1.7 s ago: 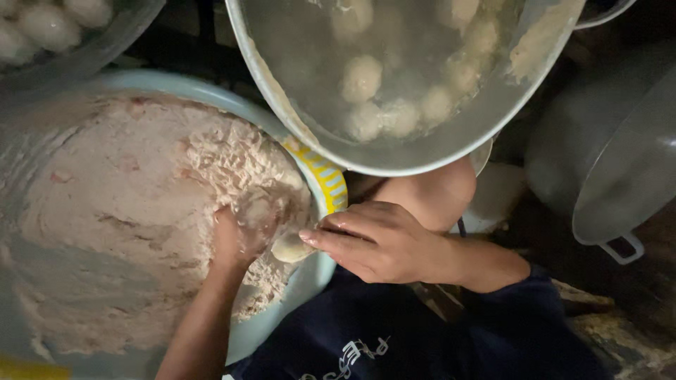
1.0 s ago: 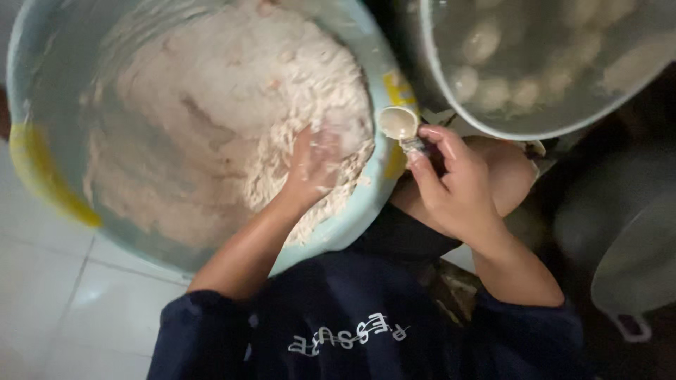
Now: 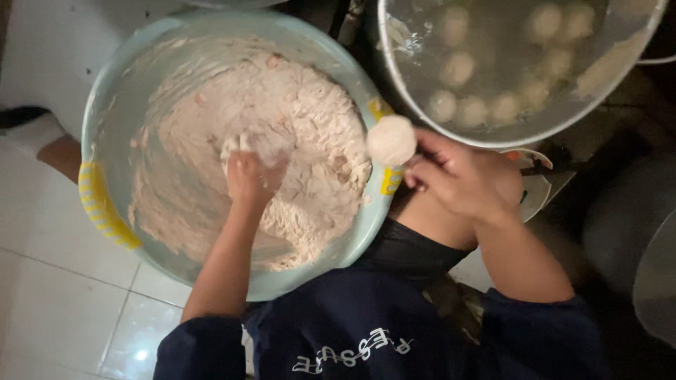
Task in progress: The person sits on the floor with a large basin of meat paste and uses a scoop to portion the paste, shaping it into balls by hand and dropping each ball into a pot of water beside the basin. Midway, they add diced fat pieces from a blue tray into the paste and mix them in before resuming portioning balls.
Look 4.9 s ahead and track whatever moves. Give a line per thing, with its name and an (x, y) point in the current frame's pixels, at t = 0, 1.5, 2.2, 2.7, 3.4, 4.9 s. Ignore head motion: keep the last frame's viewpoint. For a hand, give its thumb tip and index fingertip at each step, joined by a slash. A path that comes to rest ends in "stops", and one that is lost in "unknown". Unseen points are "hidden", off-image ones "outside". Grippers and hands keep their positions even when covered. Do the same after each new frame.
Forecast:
small metal scoop with dark handle: (407, 158) (485, 93) (419, 128) (382, 176) (509, 44) (497, 57)
meat paste ball: hidden hidden (327, 155) (360, 162) hidden hidden
left hand: (288, 157)/(258, 158) (303, 123)/(289, 118) (346, 164)/(319, 145) (366, 188)/(346, 181) (326, 108)/(313, 98) (300, 126)/(289, 123)
right hand: (412, 163)/(398, 133) (492, 118)/(503, 85) (429, 149)/(430, 122) (379, 185)/(359, 156) (508, 69)/(516, 47) (490, 72)/(489, 44)

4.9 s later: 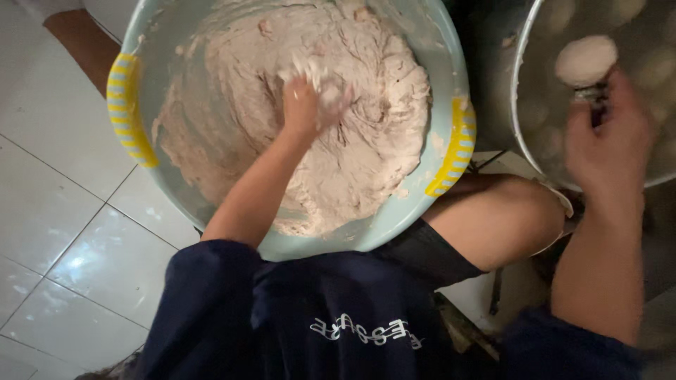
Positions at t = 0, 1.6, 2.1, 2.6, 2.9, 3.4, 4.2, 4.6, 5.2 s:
small metal scoop with dark handle: (591, 95) (454, 167) (559, 105) (425, 158) (420, 178) (565, 130) (516, 137) (439, 172) (587, 107)
meat paste ball: hidden hidden hidden (368, 146) (395, 157) (560, 96) hidden hidden hidden
meat paste ball: hidden hidden hidden hidden hidden hidden (403, 132) (419, 149) (588, 72)
left hand: (348, 92)/(335, 84) (345, 128)/(326, 119) (298, 91)/(317, 92) (383, 162)/(373, 131) (392, 169)/(388, 150) (379, 179)/(368, 158) (418, 149)/(410, 126) (419, 166)/(413, 152) (369, 95)/(354, 88)
right hand: (578, 108)/(589, 80) (461, 160)/(446, 134) (545, 132)/(575, 103) (436, 183)/(442, 148) (419, 185)/(423, 142) (547, 142)/(560, 103) (508, 160)/(517, 143) (439, 180)/(441, 134) (584, 114)/(592, 79)

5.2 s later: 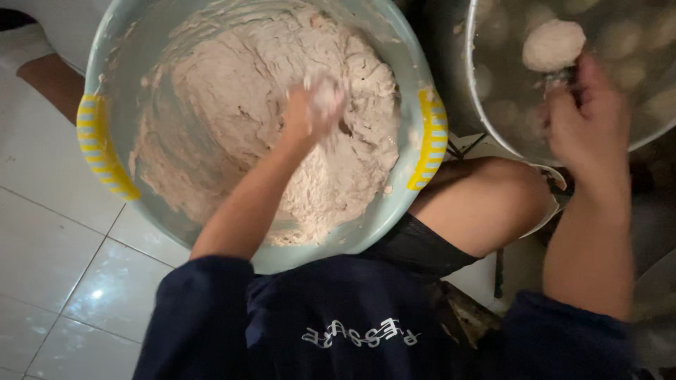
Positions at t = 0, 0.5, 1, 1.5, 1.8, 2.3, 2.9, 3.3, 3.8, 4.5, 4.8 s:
small metal scoop with dark handle: (558, 80) (580, 50) (401, 134) (390, 156) (545, 84) (629, 8) (532, 56) (542, 75) (524, 83) (8, 141) (154, 215)
blue plastic tray: hidden hidden hidden hidden hidden hidden hidden hidden outside outside (30, 91)
portion of diced fat pieces: hidden hidden hidden hidden hidden hidden hidden hidden hidden (175, 142) (239, 170)
meat paste ball: hidden hidden (371, 121) (377, 124) (554, 37) hidden hidden hidden hidden hidden hidden
left hand: (345, 97)/(331, 92) (385, 104)/(399, 76) (385, 142)/(365, 95) (379, 148)/(351, 131) (398, 151)/(385, 146) (392, 135)/(368, 128) outside outside outside (177, 191)/(157, 182) (177, 191)/(161, 175)
right hand: (556, 88)/(559, 51) (565, 91)/(584, 69) (413, 159)/(414, 111) (396, 153)/(381, 128) (538, 87)/(536, 66) (610, 52)/(621, 39) (506, 82)/(520, 79) (511, 93)/(532, 77) (476, 86)/(484, 67) (55, 162)/(35, 154) (176, 231)/(182, 212)

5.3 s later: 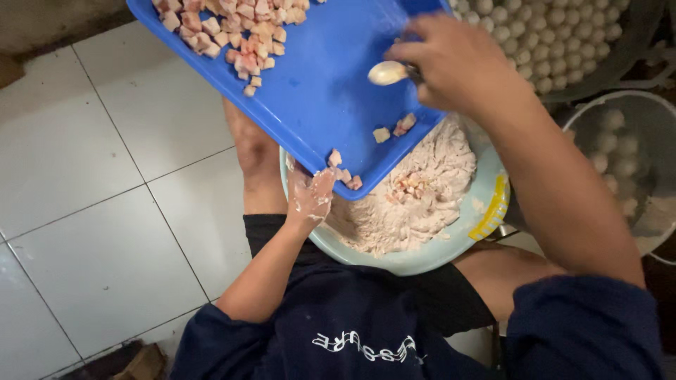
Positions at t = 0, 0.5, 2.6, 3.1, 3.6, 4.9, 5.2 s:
small metal scoop with dark handle: (394, 73) (359, 164) (465, 137) (411, 194) (454, 179) (580, 221) (449, 233)
blue plastic tray: (312, 69) (329, 67) (179, 6) hidden hidden hidden hidden
left hand: (333, 168)/(327, 150) (334, 157)/(334, 146) outside/(170, 3) unknown
right hand: (425, 82)/(399, 62) (381, 170)/(362, 162) (451, 146)/(468, 135) (412, 205)/(418, 193) (448, 190)/(463, 187) (562, 231)/(563, 226) (455, 248)/(457, 222)

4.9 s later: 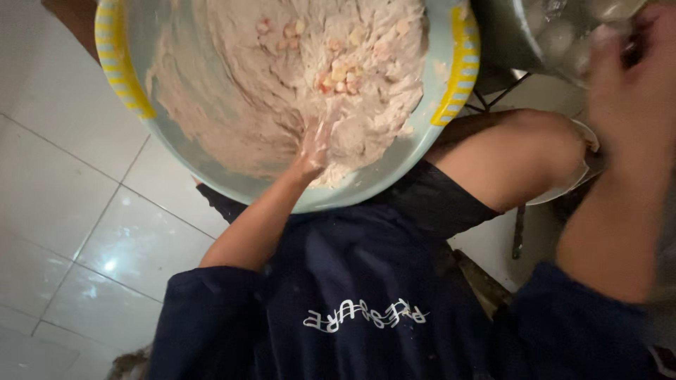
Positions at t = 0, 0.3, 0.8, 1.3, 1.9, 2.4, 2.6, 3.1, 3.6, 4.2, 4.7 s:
small metal scoop with dark handle: (623, 19) (406, 127) (402, 148) (405, 141) (408, 132) (405, 154) (403, 150) (399, 140) (394, 129) hidden hidden
meat paste ball: hidden (354, 135) (383, 134) hidden hidden hidden hidden hidden hidden hidden hidden
meat paste ball: hidden hidden hidden hidden (363, 138) (383, 140) (521, 57) hidden hidden hidden hidden
meat paste ball: hidden hidden hidden hidden hidden hidden hidden hidden (374, 131) (511, 61) hidden
left hand: (342, 125)/(340, 101) (373, 149)/(357, 125) (371, 152)/(348, 138) (374, 129)/(345, 133) (379, 151)/(365, 125) (368, 155)/(353, 143) (361, 156)/(334, 151) (363, 122)/(356, 120) (382, 143)/(371, 123) (359, 152)/(339, 139) (358, 123)/(345, 113)
right hand: (590, 51)/(593, 41) (417, 147)/(415, 108) (409, 151)/(391, 131) (616, 37)/(618, 22) (417, 151)/(413, 123) (409, 159)/(393, 135) (525, 103)/(519, 75) (613, 46)/(628, 15) (403, 151)/(400, 115) (519, 104)/(513, 78) (633, 15)/(619, 21)

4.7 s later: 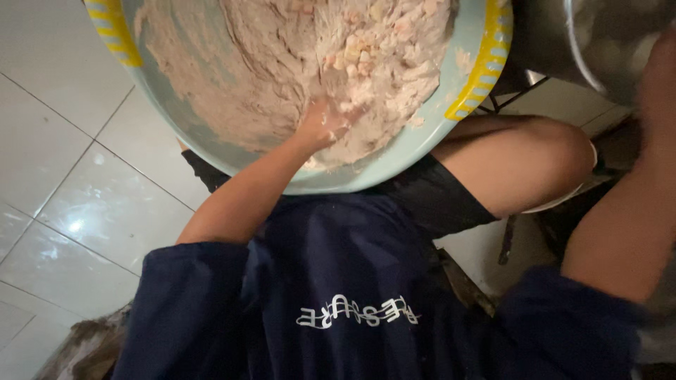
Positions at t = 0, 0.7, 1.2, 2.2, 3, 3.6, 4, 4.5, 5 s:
small metal scoop with dark handle: hidden (409, 130) (409, 127) (409, 121) hidden hidden (488, 88) (421, 116) (427, 130)
meat paste ball: hidden (385, 123) (526, 70) hidden hidden hidden hidden hidden hidden
meat paste ball: hidden hidden hidden hidden hidden hidden (376, 107) (386, 114) (408, 113)
left hand: (362, 107)/(349, 96) (386, 135)/(381, 112) (367, 138)/(348, 121) (390, 130)/(378, 105) (374, 114)/(358, 115) (386, 108)/(365, 118) (394, 127)/(386, 101) (401, 123)/(391, 96) (379, 141)/(363, 125)
right hand: (659, 34)/(643, 38) (410, 148)/(411, 114) (529, 109)/(525, 84) (417, 140)/(420, 101) (647, 44)/(634, 46) (634, 64)/(652, 46) (482, 112)/(501, 92) (426, 138)/(434, 103) (429, 137)/(417, 115)

